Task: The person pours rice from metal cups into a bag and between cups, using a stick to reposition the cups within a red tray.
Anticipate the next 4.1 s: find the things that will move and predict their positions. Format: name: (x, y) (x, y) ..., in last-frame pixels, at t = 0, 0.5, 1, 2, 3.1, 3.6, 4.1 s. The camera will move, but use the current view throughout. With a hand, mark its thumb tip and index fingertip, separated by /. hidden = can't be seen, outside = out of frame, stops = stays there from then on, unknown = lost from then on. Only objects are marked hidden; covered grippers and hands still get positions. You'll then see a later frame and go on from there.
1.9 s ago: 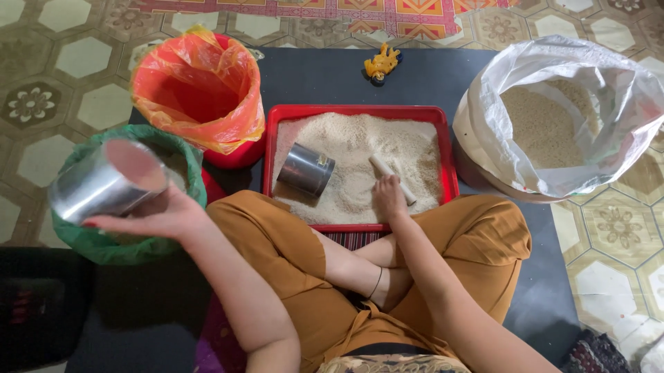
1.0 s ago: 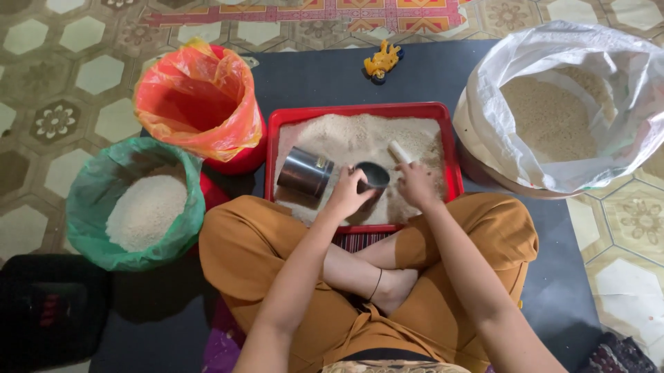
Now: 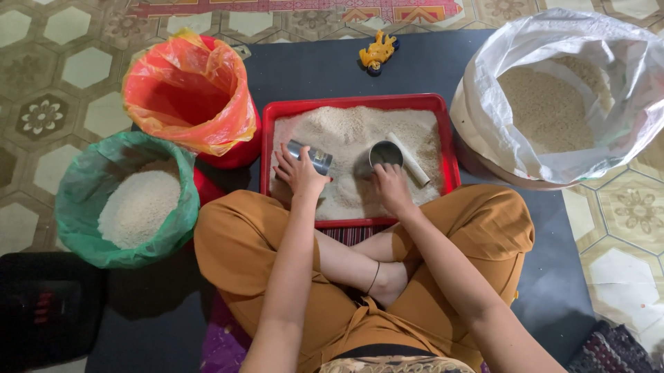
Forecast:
small plain steel cup: (385, 160) (378, 159) (366, 169) (364, 170) (366, 169) (357, 152) (197, 137)
larger steel cup with yellow label: (309, 159) (322, 156) (346, 137) (344, 129) (301, 167) stops
white cylindrical stick: (409, 160) (409, 160) (409, 160) (405, 162) (386, 156) (401, 174) (403, 173)
left hand: (331, 179)/(308, 150) (345, 171)/(319, 148) (351, 169)/(344, 131) (353, 161)/(342, 127) (374, 170)/(358, 151) (374, 167)/(351, 164) (175, 143)/(160, 148)
right hand: (371, 176)/(375, 174) (392, 154)/(387, 155) (355, 185)/(360, 183) (404, 174)/(412, 161) (386, 166)/(396, 161) (398, 186)/(408, 179) (401, 187)/(411, 182)

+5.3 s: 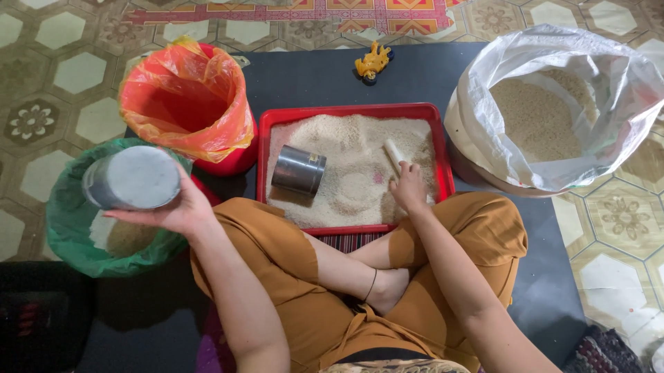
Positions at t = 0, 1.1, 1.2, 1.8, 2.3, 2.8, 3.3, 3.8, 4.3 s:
small plain steel cup: (132, 179) (357, 186) (357, 186) (348, 195) (387, 164) (393, 154) (372, 170) (363, 173) (363, 173)
larger steel cup with yellow label: (299, 171) (299, 171) (299, 171) (306, 164) (317, 162) (333, 153) (354, 143) (351, 141) (309, 142)
left hand: (116, 208)/(107, 191) (352, 197)/(351, 178) (348, 193)/(348, 170) (329, 182)/(304, 156) (341, 181)/(316, 152) (345, 159)/(311, 144) (361, 173)/(352, 139) (361, 169)/(351, 136) (331, 166)/(307, 130)
right hand: (394, 180)/(402, 162) (355, 198)/(360, 189) (348, 209)/(355, 193) (359, 219)/(349, 205) (384, 167)/(385, 167) (401, 154)/(398, 162) (361, 191)/(363, 187) (399, 161)/(406, 154) (390, 167)/(399, 164)

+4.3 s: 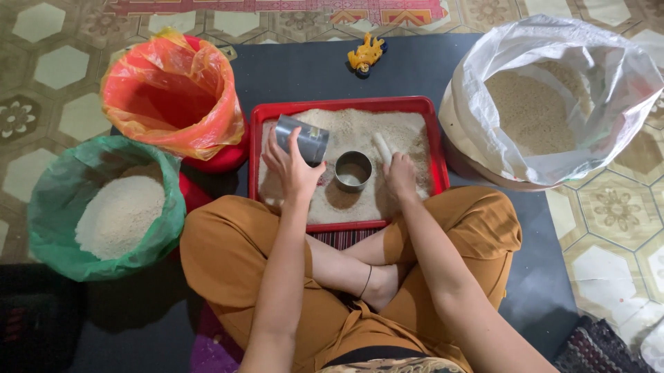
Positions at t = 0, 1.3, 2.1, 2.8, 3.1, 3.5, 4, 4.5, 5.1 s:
small plain steel cup: (353, 172) (365, 170) (231, 125) (104, 193) (108, 191) (101, 191) (276, 138) (371, 181) (368, 161)
larger steel cup with yellow label: (301, 140) (293, 169) (293, 169) (293, 169) (293, 169) (293, 169) (293, 169) (293, 169) (301, 159)
white cylindrical stick: (387, 160) (388, 161) (387, 162) (387, 162) (387, 162) (386, 161) (408, 154) (414, 150) (414, 150)
left hand: (324, 164)/(299, 127) (364, 193)/(361, 176) (221, 129)/(184, 127) (90, 230)/(94, 182) (91, 230)/(94, 183) (91, 231)/(85, 194) (238, 135)/(258, 128) (372, 202)/(358, 182) (327, 176)/(300, 149)
right hand: (385, 164)/(394, 161) (388, 160)/(387, 170) (382, 170)/(392, 165) (379, 181)/(388, 170) (379, 182)/(385, 169) (378, 185)/(382, 182) (407, 167)/(408, 170) (393, 167)/(393, 159) (360, 171)/(367, 170)

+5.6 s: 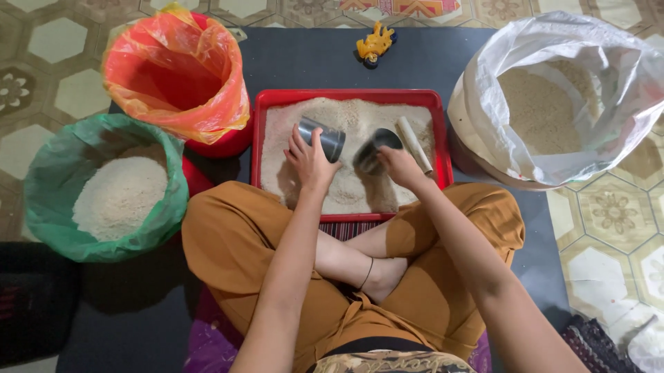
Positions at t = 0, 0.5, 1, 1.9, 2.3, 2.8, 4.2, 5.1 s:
small plain steel cup: (376, 151) (384, 153) (377, 161) (363, 171) stops
larger steel cup with yellow label: (320, 140) (335, 141) (326, 121) (348, 134) (359, 139) (358, 132) (301, 140) (293, 157)
white cylindrical stick: (414, 146) (414, 146) (414, 146) (416, 145) (411, 146) (407, 156) (371, 152) (360, 161)
left hand: (340, 163)/(320, 131) (346, 151)/(316, 132) (334, 131)/(297, 122) (357, 158)/(336, 129) (359, 168)/(351, 141) (357, 166)/(354, 143) (325, 160)/(305, 132) (324, 150)/(312, 130)
right hand: (380, 157)/(383, 163) (404, 144)/(395, 143) (367, 177)/(369, 177) (402, 162)/(407, 153) (402, 169)/(412, 158) (402, 166)/(413, 158) (375, 161)/(381, 150) (368, 167)/(374, 159)

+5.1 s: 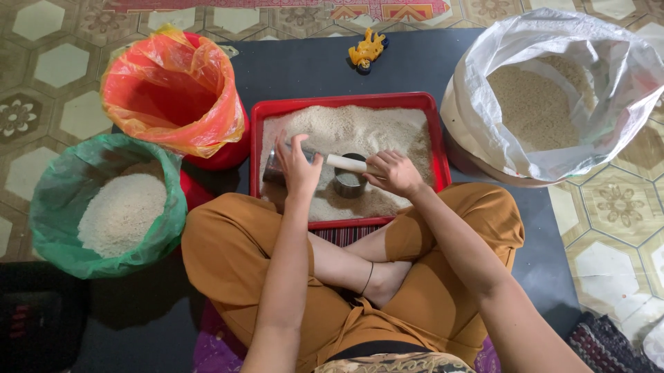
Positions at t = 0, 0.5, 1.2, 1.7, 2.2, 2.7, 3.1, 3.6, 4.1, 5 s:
small plain steel cup: (351, 176) (351, 176) (357, 173) (358, 159) (220, 130) (109, 185) (100, 191) (101, 192) (104, 188) (115, 175)
white cylindrical stick: (355, 166) (354, 167) (394, 145) (393, 167) (389, 163) (388, 165) (387, 161) (403, 152) stops
left hand: (321, 157)/(307, 138) (350, 160)/(341, 146) (368, 193)/(351, 178) (371, 174)/(348, 167) (249, 128)/(200, 129) (86, 221)/(89, 189) (81, 227)/(92, 193) (86, 228)/(96, 189) (91, 225)/(99, 187) (100, 213)/(95, 184)
right hand: (364, 171)/(369, 163) (362, 173)/(366, 165) (392, 152)/(404, 149) (394, 176)/(402, 173) (390, 175)/(400, 171) (393, 178)/(400, 170) (392, 181)/(399, 171) (402, 167)/(415, 151) stops

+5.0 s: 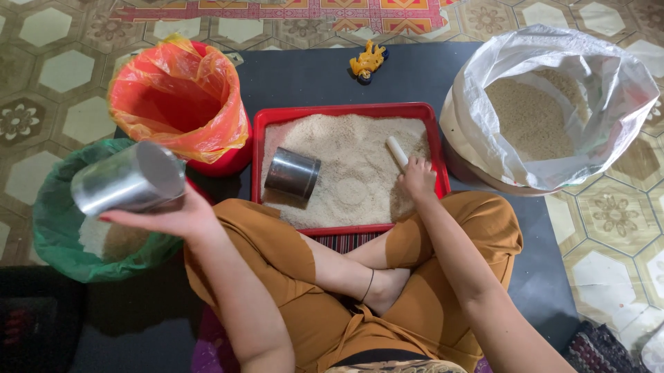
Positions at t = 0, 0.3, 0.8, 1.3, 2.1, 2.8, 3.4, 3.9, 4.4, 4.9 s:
small plain steel cup: (129, 180) (245, 145) (363, 181) (351, 189) (381, 166) (366, 172) (357, 172) stops
larger steel cup with yellow label: (293, 173) (293, 173) (293, 173) (294, 169) (313, 163) (323, 141) (352, 146) (303, 121) (296, 157) (294, 167)
white cylindrical stick: (404, 162) (402, 161) (404, 161) (404, 165) (404, 165) (404, 165) (404, 165) (395, 160) (388, 154) (348, 165)
left hand: (109, 219)/(100, 190) (216, 153)/(203, 143) (360, 197)/(350, 190) (320, 183)/(302, 159) (336, 177)/(312, 155) (338, 152)/(291, 129) (360, 175)/(348, 140) (330, 147)/(286, 119) (323, 167)/(302, 142) (334, 169)/(320, 146)
right hand: (404, 175)/(412, 161) (398, 176)/(410, 165) (399, 175)/(411, 164) (349, 215)/(357, 195) (368, 170)/(374, 176) (358, 189)/(360, 186) (378, 170)/(378, 166) (391, 171)/(403, 161) (383, 172)/(392, 161) (368, 174)/(377, 163)

